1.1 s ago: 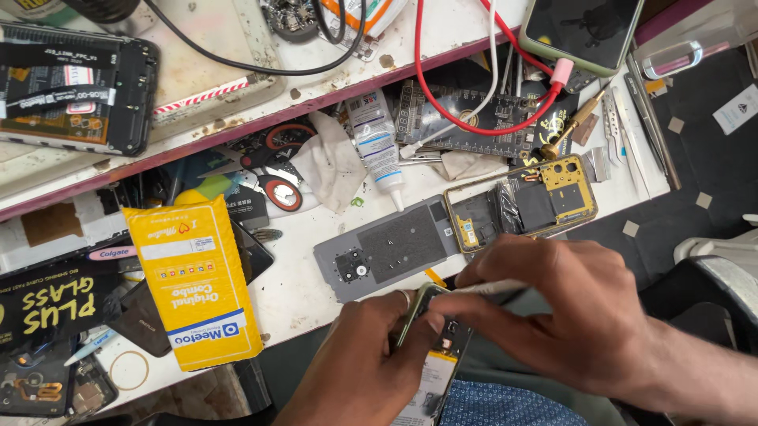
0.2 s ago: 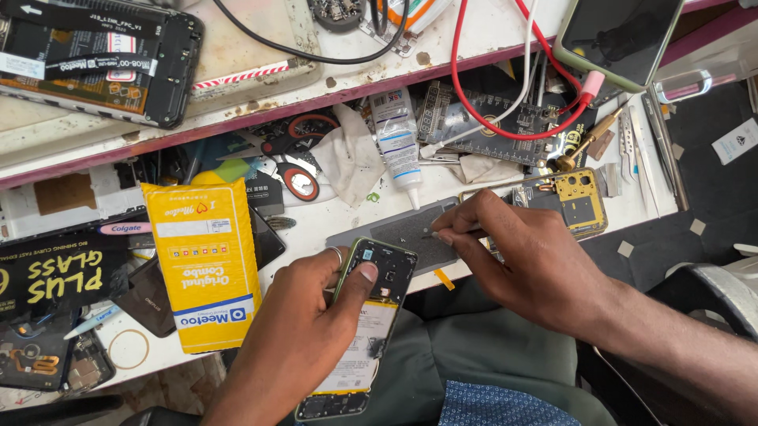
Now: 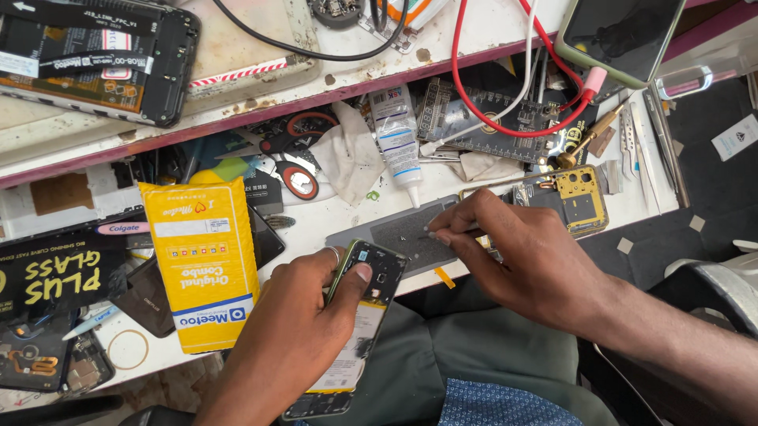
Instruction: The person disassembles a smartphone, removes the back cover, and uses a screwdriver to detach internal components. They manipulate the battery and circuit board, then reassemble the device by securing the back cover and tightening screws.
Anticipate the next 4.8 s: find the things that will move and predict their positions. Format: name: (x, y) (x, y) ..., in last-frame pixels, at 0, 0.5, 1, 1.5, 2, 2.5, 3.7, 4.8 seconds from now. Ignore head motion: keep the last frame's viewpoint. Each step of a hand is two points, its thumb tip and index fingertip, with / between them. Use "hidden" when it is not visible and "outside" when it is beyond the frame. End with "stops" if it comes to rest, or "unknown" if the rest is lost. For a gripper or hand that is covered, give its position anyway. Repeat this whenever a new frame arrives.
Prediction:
opened smartphone with exposed battery: (349, 331) (351, 332) (349, 332) (349, 308) (404, 312) (430, 322) (436, 326) (433, 334)
silver precision screwdriver with red cap: (476, 230) (463, 233) (458, 234) (474, 208) (502, 200) (474, 221) (469, 226) (481, 237)
left hand: (372, 267)/(343, 284) (371, 274)/(343, 292) (373, 271)/(344, 289) (353, 252)/(349, 266) (369, 245)/(389, 264) (375, 246)/(403, 268) (377, 266)/(398, 272) (388, 279)/(411, 281)
right hand: (447, 246)/(462, 230) (439, 251)/(453, 232) (433, 252)/(440, 234) (466, 213)/(488, 195) (506, 187)/(524, 175) (480, 209)/(493, 197) (476, 214)/(489, 200) (483, 232)/(499, 211)

